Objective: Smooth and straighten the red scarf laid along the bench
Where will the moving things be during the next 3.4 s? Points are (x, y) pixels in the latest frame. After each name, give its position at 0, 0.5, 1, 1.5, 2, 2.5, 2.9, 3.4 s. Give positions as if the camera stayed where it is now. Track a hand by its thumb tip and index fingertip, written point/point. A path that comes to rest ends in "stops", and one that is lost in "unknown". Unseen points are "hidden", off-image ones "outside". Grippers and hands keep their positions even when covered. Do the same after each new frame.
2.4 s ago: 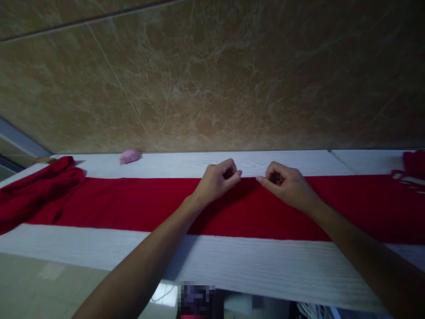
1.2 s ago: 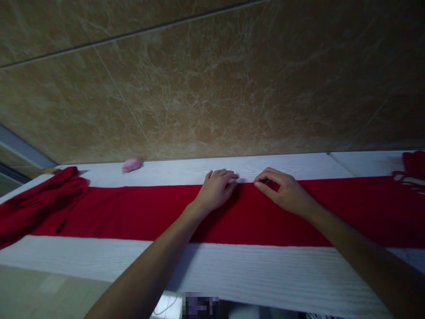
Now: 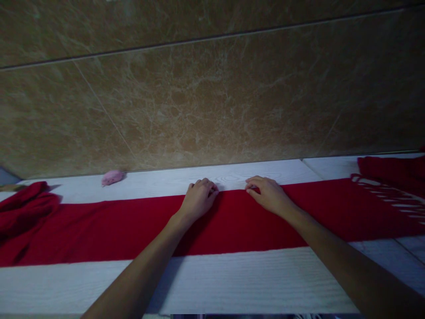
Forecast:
left hand: (215, 191)/(216, 192) (221, 190)/(221, 194) (221, 191)/(221, 193) (219, 192)/(221, 189) (222, 195)/(215, 181) unknown
right hand: (249, 190)/(245, 192) (242, 189)/(243, 193) (245, 189)/(244, 191) (236, 197)/(228, 192) (230, 207)/(227, 192) (230, 204)/(226, 187) (231, 206)/(226, 190) (230, 208)/(225, 195)

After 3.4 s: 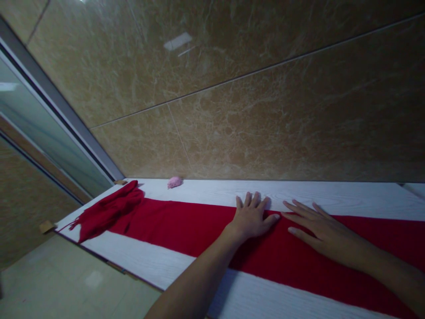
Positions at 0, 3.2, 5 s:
long red fringed scarf: (269, 249) (229, 232) (252, 246)
left hand: (280, 215)/(268, 198) (171, 203)/(159, 200) (174, 204)/(167, 194)

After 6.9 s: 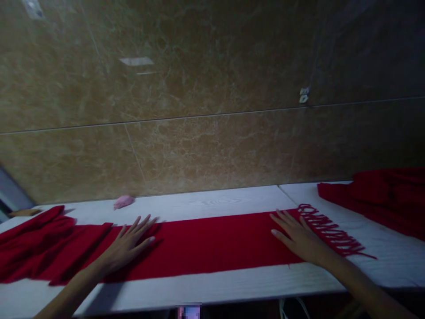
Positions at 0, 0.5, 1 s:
long red fringed scarf: (203, 245) (177, 241) (171, 241)
left hand: (155, 238)/(156, 220) (228, 242)/(226, 221) (217, 240)/(215, 220)
right hand: (272, 232)/(270, 217) (258, 232)/(257, 217) (293, 221)/(291, 209)

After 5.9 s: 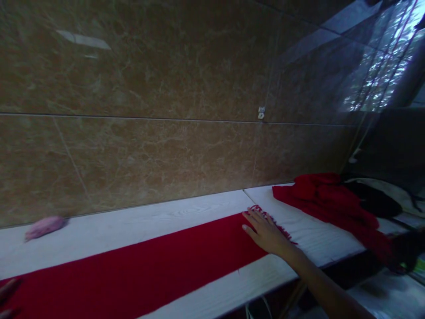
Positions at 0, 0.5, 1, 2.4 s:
long red fringed scarf: (136, 279) (139, 277) (142, 275) (174, 268)
right hand: (243, 227)/(241, 214) (227, 235)/(227, 219) (230, 229)/(225, 215) (218, 245)/(215, 227)

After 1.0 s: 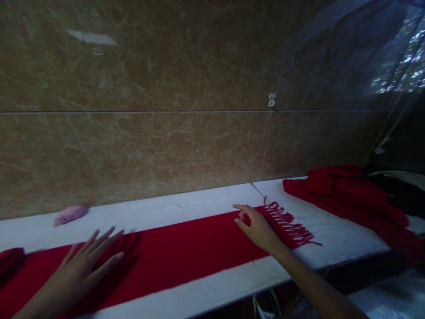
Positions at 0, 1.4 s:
long red fringed scarf: (153, 261) (182, 256)
left hand: (129, 255)/(135, 233) (203, 253)/(197, 226)
right hand: (236, 221)/(231, 208) (224, 237)/(222, 220)

